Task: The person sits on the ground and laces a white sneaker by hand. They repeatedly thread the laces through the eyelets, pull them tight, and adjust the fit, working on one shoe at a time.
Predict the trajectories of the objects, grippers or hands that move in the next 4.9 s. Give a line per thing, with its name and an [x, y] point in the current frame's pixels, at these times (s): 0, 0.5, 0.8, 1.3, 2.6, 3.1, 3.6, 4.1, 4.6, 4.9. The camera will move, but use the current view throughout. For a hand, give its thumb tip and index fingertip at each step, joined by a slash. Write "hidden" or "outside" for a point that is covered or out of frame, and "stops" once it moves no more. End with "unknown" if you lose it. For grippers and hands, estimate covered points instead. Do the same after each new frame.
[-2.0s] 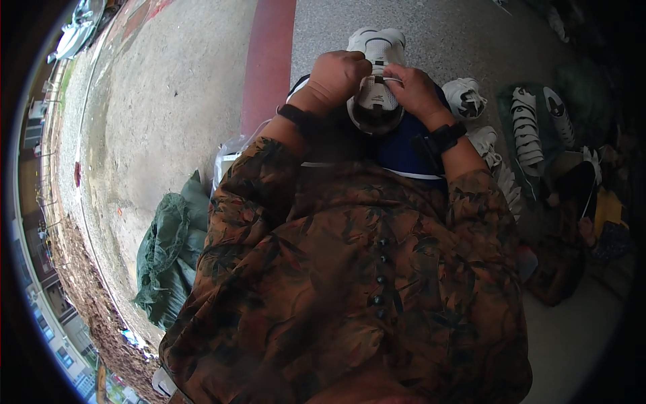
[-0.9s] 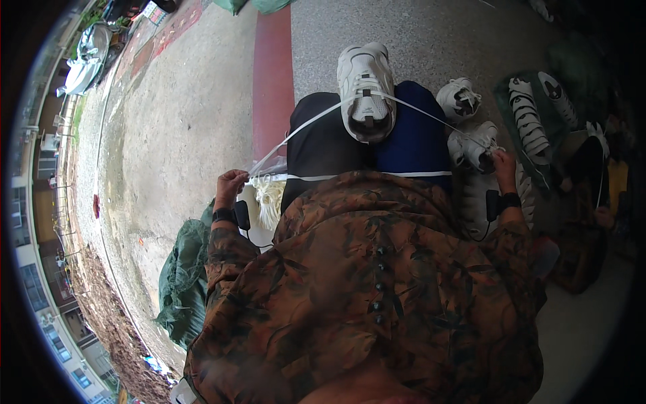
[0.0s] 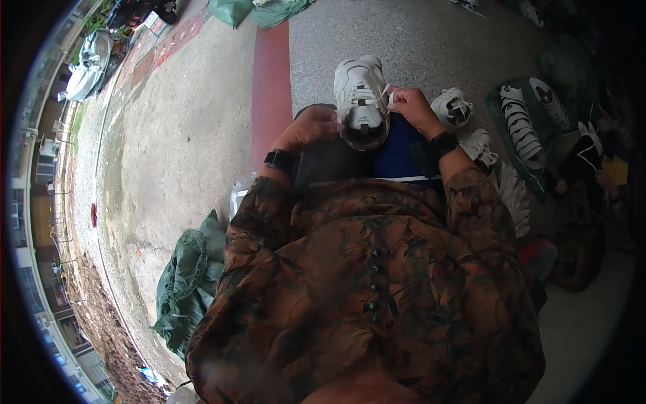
white shoelace: [365, 97] [362, 100] [364, 100] [363, 99] [378, 101] [384, 110] [386, 112] [379, 103] [370, 108] [364, 106]
left hand: [341, 123]/[337, 126] [343, 109]/[338, 114] [344, 104]/[341, 108] [346, 104]/[344, 108] [361, 115]/[357, 113] [372, 113]/[369, 112] [369, 118]/[367, 115] [365, 112]/[361, 112] [358, 130]/[355, 129] [372, 134]/[369, 131]
right hand: [390, 106]/[396, 110] [379, 99]/[387, 102] [382, 101]/[388, 103] [383, 110]/[385, 107] [420, 101]/[421, 103] [412, 114]/[414, 117] [418, 116]/[421, 119] [380, 124]/[381, 124] [387, 119]/[389, 116] [378, 110]/[383, 108]

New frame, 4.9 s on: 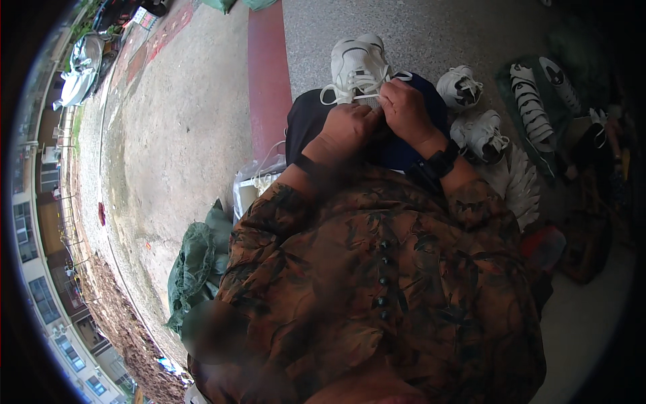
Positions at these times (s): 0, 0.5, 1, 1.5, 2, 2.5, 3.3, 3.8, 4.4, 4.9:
left hand: [374, 121]/[371, 118] [369, 109]/[364, 110] [269, 151]/[271, 151] [261, 152]/[261, 152] [275, 161]/[272, 163] [347, 109]/[350, 113] [344, 107]/[346, 108] [346, 101]/[343, 101] [347, 101]/[345, 100] [355, 112]/[350, 103]
right hand: [380, 95]/[386, 93] [401, 94]/[406, 96] [423, 101]/[426, 104] [462, 121]/[463, 121] [448, 125]/[454, 127] [397, 91]/[402, 96] [387, 92]/[392, 94] [382, 102]/[391, 103] [362, 110]/[358, 105] [356, 101]/[356, 99]

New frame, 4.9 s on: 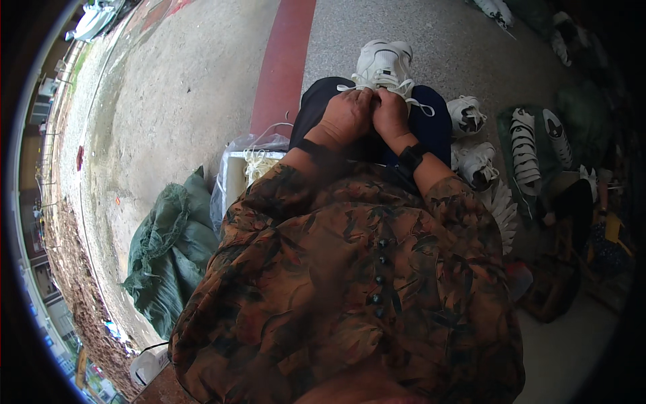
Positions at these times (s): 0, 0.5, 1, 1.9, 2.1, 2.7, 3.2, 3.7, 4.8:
white sneaker upper: [384, 79] [384, 83] [384, 80] [383, 89] [429, 78] [451, 82] [384, 77] hidden hidden
stack of white sneaker uppers: hidden hidden hidden hidden [382, 81] [385, 77] [315, 55] [386, 76] [385, 84]
white shoelace: [388, 86] [388, 89] [388, 86] [396, 86] [451, 58] [478, 69] [394, 73] hidden hidden
left hand: [372, 107]/[370, 98] [364, 102]/[360, 90] [394, 110]/[393, 109] [352, 101]/[346, 104] [353, 101]/[347, 103] [382, 119]/[384, 116] [315, 79]/[307, 74] [393, 126]/[394, 113] [387, 99]/[381, 73]
right hand: [374, 99]/[374, 97] [376, 118]/[378, 119] [399, 108]/[406, 108] [382, 134]/[384, 123] [423, 106]/[424, 99] [448, 103]/[451, 101] [382, 115]/[384, 104] [414, 73]/[422, 68] [393, 115]/[404, 88]

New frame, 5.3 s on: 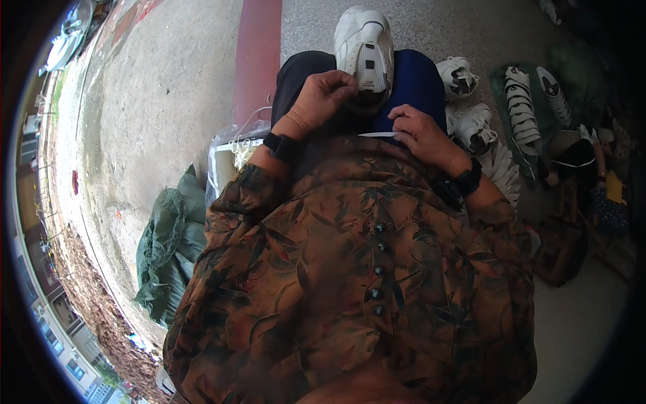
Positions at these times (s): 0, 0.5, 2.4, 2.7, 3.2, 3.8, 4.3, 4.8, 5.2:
white shoelace: [378, 134] [364, 75] [360, 34] [359, 34] [370, 35] [374, 36] [376, 35] [372, 29] [370, 33]
left hand: [353, 89]/[356, 87] [309, 78]/[309, 82] [350, 48]/[349, 52] [347, 52]/[343, 51] [345, 52]/[344, 53] [346, 50]/[345, 49] [353, 54]/[352, 50] [359, 52]/[352, 49] [354, 56]/[350, 52]
right hand: [398, 134]/[397, 132] [406, 91]/[409, 95] [365, 53]/[370, 47] [363, 50]/[365, 47] [360, 49]/[367, 44] [360, 51]/[368, 45] [365, 55]/[373, 48] [374, 50]/[372, 50] [391, 55]/[393, 51]

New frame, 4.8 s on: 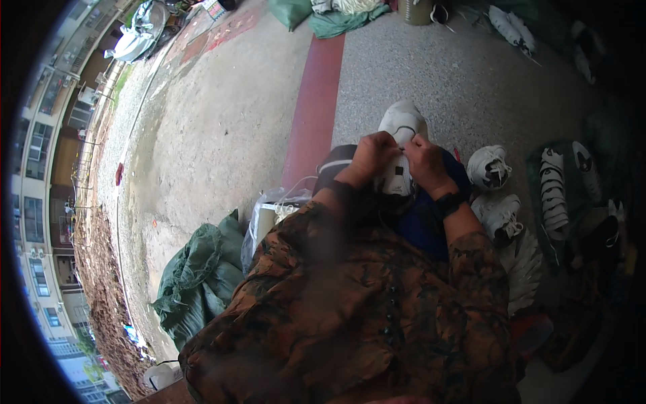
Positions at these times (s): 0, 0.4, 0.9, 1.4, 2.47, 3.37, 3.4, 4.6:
stack of white sneaker uppers: [401, 149] [402, 153] [397, 154] [398, 153] [400, 158] [403, 139] stops
left hand: [398, 151]/[392, 146] [392, 155]/[390, 149] [332, 152]/[330, 156] [241, 196]/[240, 195] [327, 176]/[324, 183] [407, 162]/[403, 163] [407, 164]/[403, 165] [406, 162]/[408, 158]
right hand: [410, 150]/[408, 151] [426, 156]/[428, 152] [477, 158]/[477, 160] [562, 231]/[560, 232] [420, 146]/[426, 150] [414, 159]/[415, 157] [414, 159]/[415, 158] [412, 153]/[414, 157]

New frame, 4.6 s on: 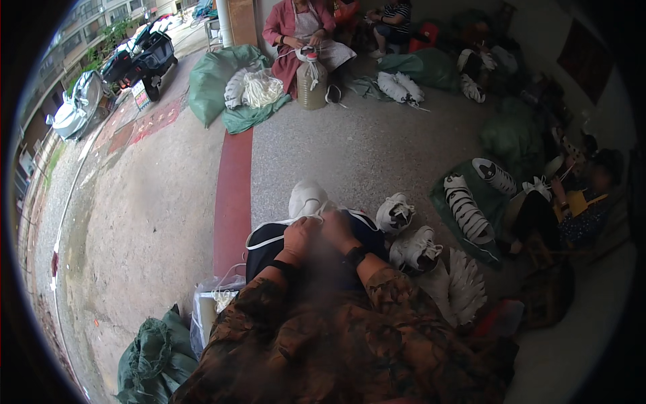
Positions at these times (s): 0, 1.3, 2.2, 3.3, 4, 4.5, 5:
white shoelace: [311, 215] [312, 217] [315, 215] [304, 224] [298, 229] [300, 220] [303, 220]
left hand: [316, 227]/[317, 224] [313, 235]/[318, 228] [315, 226]/[312, 220] [300, 256]/[299, 253] [291, 227]/[288, 232] [296, 217]/[294, 218] [300, 215]/[296, 216]
right hand: [319, 220]/[322, 222] [321, 213]/[321, 213] [321, 225]/[323, 220] [326, 220]/[326, 217] [310, 232]/[309, 225] [310, 230]/[308, 215] [311, 230]/[308, 214]

